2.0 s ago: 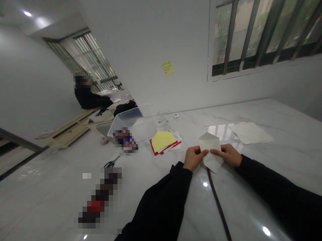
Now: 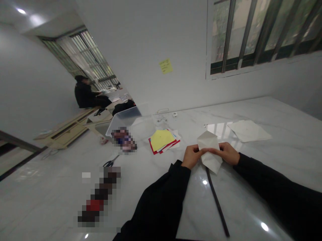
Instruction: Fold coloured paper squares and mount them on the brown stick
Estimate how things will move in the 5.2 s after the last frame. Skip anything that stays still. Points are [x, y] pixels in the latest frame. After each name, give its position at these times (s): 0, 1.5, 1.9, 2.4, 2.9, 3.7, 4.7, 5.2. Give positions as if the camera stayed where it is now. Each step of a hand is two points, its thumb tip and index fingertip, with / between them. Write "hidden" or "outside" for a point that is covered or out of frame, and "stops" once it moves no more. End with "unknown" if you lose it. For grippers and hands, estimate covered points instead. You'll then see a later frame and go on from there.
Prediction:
cream folded paper: [209, 151] [202, 146] [206, 150] [209, 151] [213, 143] [211, 140] [209, 145] [206, 144]
left hand: [208, 149]/[208, 148] [200, 144]/[200, 144] [205, 148]/[205, 147] [209, 150]/[208, 148] [209, 156]/[211, 143] [208, 149]/[200, 136] [209, 149]/[204, 142] [206, 147]/[204, 144]
right hand: [209, 150]/[209, 153] [209, 151]/[215, 159] [210, 148]/[210, 153] [210, 150]/[208, 151] [213, 142]/[217, 148] [211, 145]/[211, 148] [209, 149]/[207, 150] [210, 146]/[209, 151]

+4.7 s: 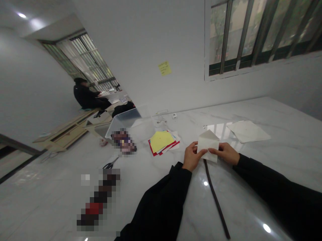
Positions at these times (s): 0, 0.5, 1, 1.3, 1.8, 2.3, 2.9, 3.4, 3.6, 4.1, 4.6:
cream folded paper: [208, 146] [205, 145] [206, 145] [207, 146] [201, 142] [203, 143] [201, 142] stops
left hand: [208, 150]/[203, 143] [205, 148]/[204, 145] [205, 148]/[204, 145] [207, 150]/[206, 148] [202, 146]/[201, 144] [204, 147]/[203, 146] [203, 146]/[201, 143] stops
right hand: [209, 150]/[207, 151] [209, 147]/[209, 152] [208, 149]/[207, 152] [208, 150]/[208, 153] [209, 149]/[211, 157] [209, 152]/[212, 157] stops

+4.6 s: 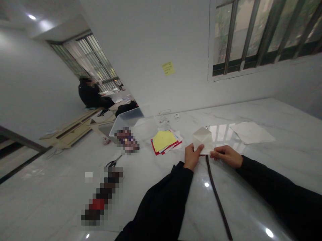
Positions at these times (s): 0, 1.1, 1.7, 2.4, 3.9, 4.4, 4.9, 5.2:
cream folded paper: [203, 141] [205, 142] [207, 143] [214, 142] [214, 141] [210, 142] [210, 147] [209, 148]
left hand: [204, 145]/[203, 144] [206, 145]/[205, 146] [208, 146]/[207, 148] [208, 146]/[204, 150] [212, 148]/[211, 146] [204, 145]/[204, 143] [209, 148]/[207, 145] [206, 147]/[206, 147]
right hand: [211, 152]/[214, 160] [211, 151]/[216, 157] [211, 152]/[212, 159] [214, 146]/[216, 151] [213, 145]/[213, 146] [229, 133]/[214, 138] [214, 145]/[212, 150] [213, 148]/[211, 151]

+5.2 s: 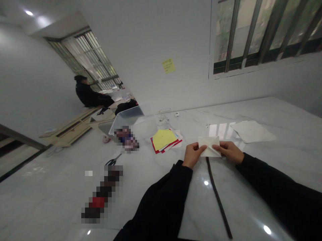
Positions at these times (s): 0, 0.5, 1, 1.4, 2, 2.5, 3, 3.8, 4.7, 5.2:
cream folded paper: [209, 147] [210, 148] [210, 148] [210, 147] [210, 147] [210, 150] [207, 147] [201, 142] stops
left hand: [206, 146]/[206, 145] [209, 148]/[208, 145] [210, 149]/[209, 146] [210, 148]/[209, 146] [209, 147]/[209, 146] [210, 149]/[209, 147] [207, 146]/[206, 145] [201, 142]/[201, 140] [199, 141]/[198, 140] [199, 142]/[198, 141]
right hand: [213, 146]/[211, 150] [212, 147]/[210, 149] [212, 147]/[210, 150] [212, 146]/[209, 148] [212, 146]/[208, 147] [213, 145]/[210, 147] [213, 146]/[214, 154] [212, 146]/[213, 153] [207, 127]/[208, 127] [210, 139]/[210, 140]

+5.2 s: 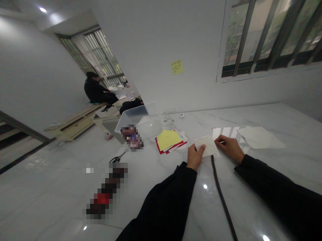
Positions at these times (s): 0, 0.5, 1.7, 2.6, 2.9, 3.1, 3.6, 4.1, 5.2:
cream folded paper: [205, 146] [206, 146] [209, 146] [211, 150] [212, 150] [212, 149] [214, 149] stops
left hand: [205, 145]/[205, 144] [206, 145]/[205, 144] [208, 145]/[207, 144] [214, 149]/[212, 146] stops
right hand: [216, 142]/[216, 143] [222, 145]/[221, 144] [219, 146]/[218, 146] [215, 151]/[214, 151] [215, 151]/[214, 151] [215, 150]/[215, 150] [216, 149]/[217, 137] [216, 149]/[213, 145] [216, 150]/[213, 147]

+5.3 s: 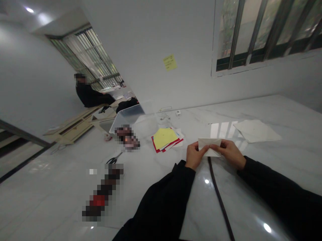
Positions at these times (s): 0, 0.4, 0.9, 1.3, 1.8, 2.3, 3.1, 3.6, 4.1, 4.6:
cream folded paper: [210, 147] [210, 148] [210, 148] [210, 147] [222, 139] [222, 143] [224, 145] [225, 149] [222, 151] [222, 148]
brown stick: [219, 195] [219, 195] [219, 195] [219, 195] [219, 195] [216, 186] [202, 158] [204, 162] [200, 169] [200, 169]
left hand: [211, 146]/[209, 144] [210, 146]/[209, 144] [209, 146]/[209, 144] [209, 146]/[208, 143] [201, 142]/[203, 142] [209, 152]/[207, 142] [211, 146]/[211, 142] [216, 152]/[216, 147] stops
right hand: [211, 146]/[209, 144] [211, 146]/[209, 145] [210, 147]/[208, 146] [211, 147]/[208, 145] [223, 139]/[222, 141] [223, 144]/[220, 144] [224, 144]/[222, 144] [224, 146]/[222, 147] [224, 149]/[221, 149] [222, 149]/[222, 145]

